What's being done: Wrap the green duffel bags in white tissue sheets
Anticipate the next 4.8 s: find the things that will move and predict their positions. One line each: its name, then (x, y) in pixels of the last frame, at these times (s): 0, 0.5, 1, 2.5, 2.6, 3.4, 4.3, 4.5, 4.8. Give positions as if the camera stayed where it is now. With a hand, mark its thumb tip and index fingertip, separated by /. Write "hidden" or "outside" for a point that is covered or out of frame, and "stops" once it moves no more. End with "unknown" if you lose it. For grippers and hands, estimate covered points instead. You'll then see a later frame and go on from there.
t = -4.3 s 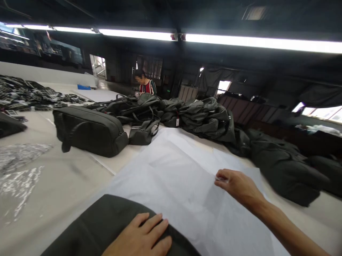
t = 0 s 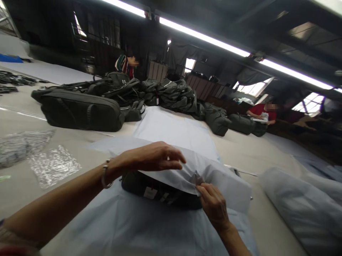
white tissue sheet: (187, 171) (180, 167) (200, 176) (173, 183) (173, 177) (171, 184) (166, 175) (164, 173) (156, 167)
left hand: (183, 170)/(189, 165) (190, 188)/(205, 183) (189, 190)/(202, 182) (187, 184)/(187, 188) (189, 185)/(186, 189) unknown
right hand: (203, 192)/(197, 190) (199, 213)/(196, 211) outside (209, 161)/(210, 162) (205, 157)/(205, 159) (204, 160)/(202, 159) (202, 164)/(201, 160) (202, 164)/(202, 160) (202, 159)/(201, 159)

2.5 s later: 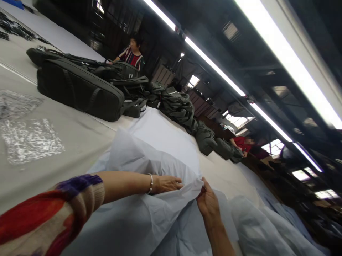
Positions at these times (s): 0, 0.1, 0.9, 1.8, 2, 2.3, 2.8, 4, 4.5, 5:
white tissue sheet: (160, 192) (162, 186) (158, 191) (154, 181) (152, 179) (150, 172) (167, 181) (184, 184) (174, 186) (187, 182)
right hand: (201, 178)/(200, 179) (197, 173)/(196, 175) (193, 175)/(191, 174) (190, 179)/(190, 174) (190, 179)/(190, 175) (191, 174)/(190, 173) (195, 173)/(191, 173) unknown

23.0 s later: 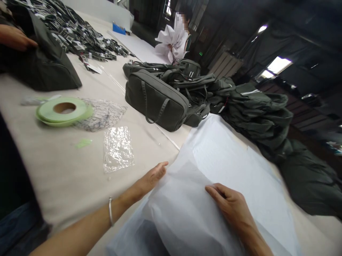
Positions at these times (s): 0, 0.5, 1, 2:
white tissue sheet: (184, 210) (188, 220) (220, 243) (216, 238)
left hand: (165, 170)/(168, 168) (170, 183)/(172, 198) (175, 188)/(170, 189) (177, 187)/(170, 173)
right hand: (207, 187)/(209, 197) (204, 187)/(207, 199) (264, 227)/(251, 219) (255, 234)/(249, 235)

